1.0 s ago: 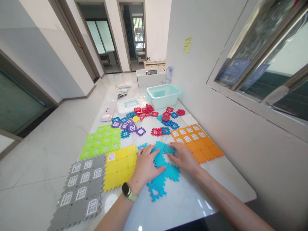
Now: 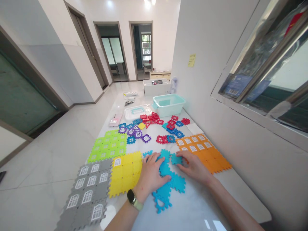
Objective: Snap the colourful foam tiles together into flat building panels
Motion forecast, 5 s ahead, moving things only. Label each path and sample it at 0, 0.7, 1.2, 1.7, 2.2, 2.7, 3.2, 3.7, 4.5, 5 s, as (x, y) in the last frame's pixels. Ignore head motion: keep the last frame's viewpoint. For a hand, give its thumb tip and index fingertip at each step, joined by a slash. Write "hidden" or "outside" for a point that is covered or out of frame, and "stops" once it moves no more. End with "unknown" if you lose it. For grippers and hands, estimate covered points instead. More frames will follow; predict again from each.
turquoise cross-shaped tile panel: (165, 175) (171, 190) (172, 190) (169, 182) (168, 180) (168, 179) (168, 179) (169, 178) (166, 171) (169, 177)
turquoise square tile: (176, 159) (177, 157) (174, 154) (171, 148) (169, 152) stops
turquoise square tile: (166, 126) (166, 126) (166, 126) (166, 126) (166, 126) (166, 126) (166, 126) (166, 126) (167, 125) (194, 175)
left hand: (170, 180)/(166, 159) (176, 198)/(169, 171) (179, 202)/(172, 174) (173, 188)/(170, 165) (172, 186)/(169, 164) (172, 186)/(169, 164) (172, 186)/(169, 165) (175, 181)/(168, 161) (170, 173)/(165, 157) (169, 178)/(169, 164)
right hand: (178, 164)/(175, 157) (181, 161)/(176, 157) (173, 157)/(174, 155) (171, 151)/(169, 148) (171, 156)/(167, 153) (170, 154)/(167, 153) (177, 154)/(166, 155) (171, 136)/(166, 133) (167, 128)/(165, 123) (196, 180)/(194, 169)

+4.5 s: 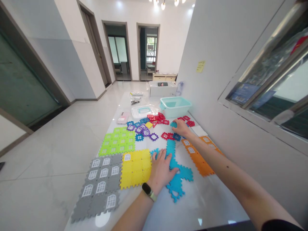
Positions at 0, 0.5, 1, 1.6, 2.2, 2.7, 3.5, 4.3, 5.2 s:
turquoise cross-shaped tile panel: (174, 167) (177, 172) (181, 173) (180, 177) (179, 177) (181, 190) (175, 215) (179, 196) (190, 153)
turquoise square tile: (173, 124) (201, 171) (208, 192) (205, 194) (204, 206) (207, 225) hidden hidden hidden
left hand: (178, 168)/(172, 154) (177, 173)/(177, 161) (173, 162)/(176, 159) (184, 183)/(183, 174) (154, 148)/(157, 148) outside outside (176, 217)/(170, 207) (183, 162)/(182, 160)
right hand: (173, 128)/(172, 123) (202, 176)/(200, 166) (211, 203)/(207, 191) (207, 204)/(201, 195) (205, 214)/(198, 204) outside/(198, 221) (194, 195)/(182, 188) (200, 208)/(194, 197) (208, 164)/(204, 158)

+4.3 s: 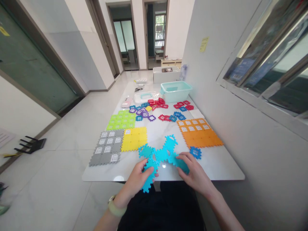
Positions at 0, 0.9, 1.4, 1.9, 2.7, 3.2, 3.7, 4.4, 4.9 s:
turquoise cross-shaped tile panel: (161, 155) (177, 131) (188, 131) (191, 129) (193, 126) stops
blue window tile: (195, 153) (195, 153) (195, 153) (195, 153) (194, 150) (162, 135) (161, 137) stops
blue window tile: (177, 114) (177, 114) (177, 114) (177, 114) (177, 114) (177, 114) (179, 112) (162, 127) (161, 132)
left hand: (157, 167)/(156, 164) (172, 136)/(172, 136) (186, 136)/(181, 135) (183, 134)/(182, 128) (184, 135)/(186, 129) (163, 134)/(164, 131) (160, 137)/(164, 135) (159, 128)/(159, 125) (157, 131)/(159, 128)
right hand: (179, 167)/(176, 159) (194, 139)/(192, 134) (206, 138)/(203, 135) (210, 135)/(206, 133) (194, 155)/(191, 148) (172, 121)/(171, 117) (178, 111)/(176, 106) (163, 123)/(162, 123) (162, 129)/(161, 129)

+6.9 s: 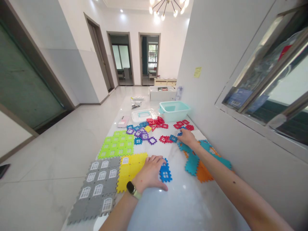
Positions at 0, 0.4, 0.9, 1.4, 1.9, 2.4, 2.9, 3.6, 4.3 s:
blue window tile: (166, 175) (162, 172) (164, 171) (163, 171) (163, 171) (164, 171) (161, 170) (160, 167) (158, 167)
blue window tile: (164, 164) (160, 161) (161, 160) (162, 160) (161, 161) (164, 161) (162, 159) (159, 157) (158, 157)
blue window tile: (180, 134) (170, 155) (169, 159) (170, 159) (169, 160) (172, 159) (167, 158) (165, 155) (165, 156)
blue window tile: (173, 138) (173, 138) (173, 138) (173, 138) (173, 138) (173, 138) (173, 137) (168, 166) (166, 167)
left hand: (169, 191)/(167, 164) (164, 183)/(163, 159) (164, 181)/(163, 158) (164, 181)/(163, 158) (164, 181)/(163, 159) (164, 180)/(168, 160) (164, 178)/(167, 162) (162, 174)/(165, 158) (163, 174)/(164, 160)
right hand: (180, 135)/(180, 131) (172, 158)/(165, 148) (171, 165)/(162, 159) (172, 165)/(165, 162) (172, 166)/(167, 167) (171, 159)/(167, 158) (174, 140)/(173, 137) (172, 171)/(167, 168) (172, 172)/(163, 168)

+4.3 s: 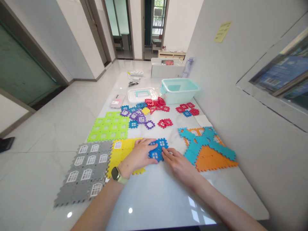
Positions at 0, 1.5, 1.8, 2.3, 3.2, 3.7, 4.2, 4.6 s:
blue window tile: (187, 114) (187, 114) (187, 114) (187, 114) (186, 114) (183, 120) (171, 146) (172, 145)
left hand: (158, 162)/(160, 147) (160, 168)/(163, 143) (159, 167)/(165, 143) (151, 147)/(148, 127) (160, 163)/(165, 151) (157, 161)/(162, 146) (154, 164)/(159, 147) (155, 163)/(159, 147)
right hand: (169, 161)/(159, 156) (172, 152)/(168, 152) (174, 148)/(170, 143) (179, 145)/(174, 141) (187, 118)/(186, 115) (179, 124)/(180, 121) (169, 150)/(165, 144) (171, 149)/(166, 148)

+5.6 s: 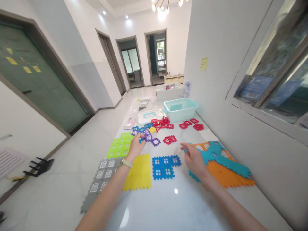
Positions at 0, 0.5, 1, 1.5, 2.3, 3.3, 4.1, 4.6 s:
blue window tile: (158, 173) (158, 173) (158, 173) (158, 173) hidden (159, 172) (160, 162) (161, 156)
blue window tile: (166, 160) (166, 160) (166, 160) (166, 160) hidden (166, 159) (167, 158) (169, 149)
blue window tile: (168, 172) (168, 172) (168, 172) (168, 172) hidden (168, 171) (168, 169) (170, 156)
blue window tile: (135, 129) (137, 130) (142, 128) (157, 128) (164, 162) (176, 170) (176, 169) (180, 158)
left hand: (143, 142)/(144, 138) (141, 129)/(139, 127) (146, 129)/(145, 127) (158, 128)/(158, 126) (164, 159)/(162, 157) (164, 174)/(166, 164) (164, 171)/(166, 161) (146, 158)/(147, 150)
right hand: (186, 153)/(178, 145) (179, 157)/(171, 153) (176, 158)/(169, 157) (176, 152)/(173, 149) (166, 170)/(163, 159) (180, 175)/(175, 178) (172, 175)/(167, 161) (161, 139)/(160, 137)

